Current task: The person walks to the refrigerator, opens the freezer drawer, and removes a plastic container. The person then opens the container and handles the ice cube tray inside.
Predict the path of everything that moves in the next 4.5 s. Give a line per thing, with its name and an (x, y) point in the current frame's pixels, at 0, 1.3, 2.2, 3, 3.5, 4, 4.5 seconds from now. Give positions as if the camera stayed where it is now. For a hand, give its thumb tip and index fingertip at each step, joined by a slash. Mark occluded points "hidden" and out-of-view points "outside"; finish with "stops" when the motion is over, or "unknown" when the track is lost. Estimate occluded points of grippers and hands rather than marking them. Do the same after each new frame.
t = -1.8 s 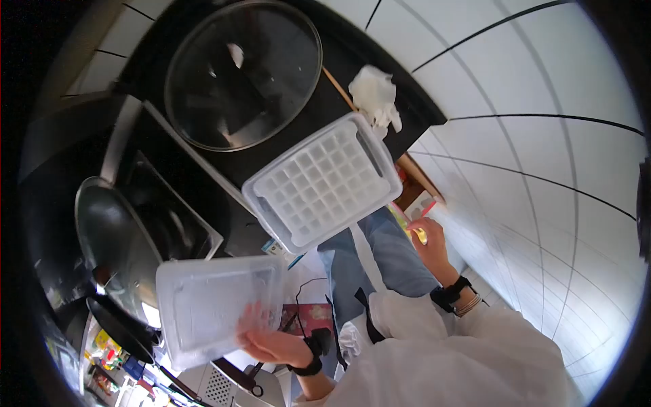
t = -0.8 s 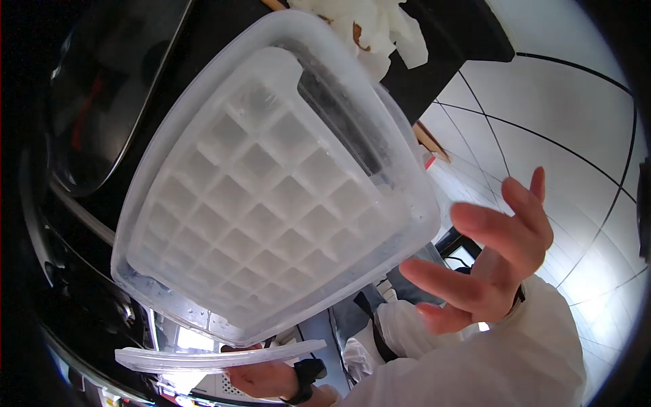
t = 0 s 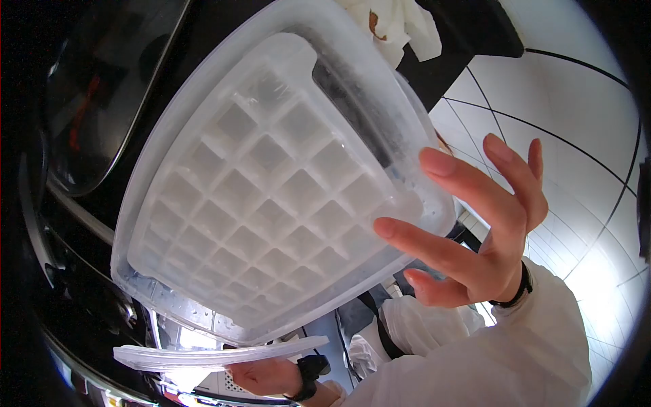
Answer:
clear plastic lid: (219, 354) (213, 354) (203, 348) (235, 319) (208, 301) (193, 308) (189, 306)
clear plastic container: (277, 178) (280, 193) (279, 201) (243, 235) stops
white ice cube tray: (264, 183) (272, 194) (272, 204) (236, 242) stops
left hand: (249, 357)/(224, 356) (226, 366)/(213, 356) (215, 366)/(204, 341) (254, 356)/(241, 345) (213, 360)/(193, 346) (228, 365)/(207, 361) (234, 360)/(207, 357)
right hand: (412, 285)/(388, 234) (443, 209)/(443, 151) (450, 216)/(428, 169) (412, 276)/(414, 233) (224, 332)/(200, 343) (211, 313)/(212, 333) (202, 314)/(175, 326)

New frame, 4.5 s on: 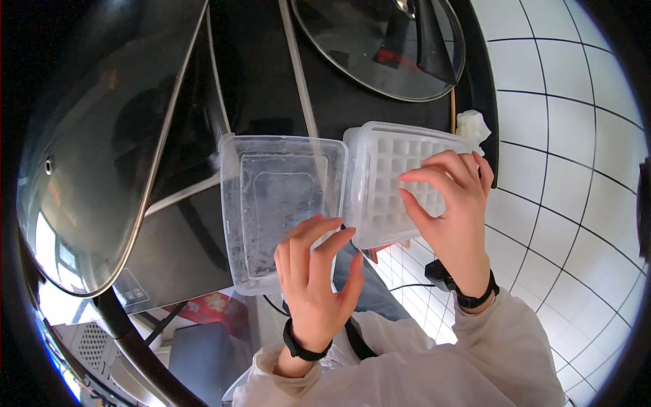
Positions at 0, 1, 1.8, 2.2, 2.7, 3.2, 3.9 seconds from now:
left hand: (347, 258)/(347, 236) (352, 252)/(351, 226) (353, 244)/(352, 223) (354, 243)/(352, 222) (352, 246)/(350, 223) (351, 247)/(349, 226) (388, 271)/(398, 245)
right hand: (412, 192)/(413, 184) (431, 180)/(434, 177) (432, 181)/(436, 177) (429, 178)/(433, 176) (434, 181)/(437, 178) (432, 179)/(436, 177) (492, 189)/(498, 190)

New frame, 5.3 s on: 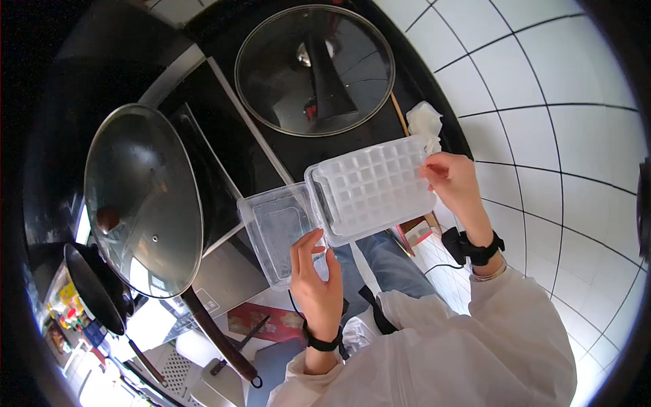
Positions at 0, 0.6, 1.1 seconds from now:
white ice cube tray: (374, 186) (417, 188) (440, 182)
left hand: (329, 254)/(322, 236) (341, 252)/(340, 232) (344, 255)/(343, 236)
right hand: (425, 171)/(425, 168) (455, 173)/(453, 169) (475, 174)/(475, 170)

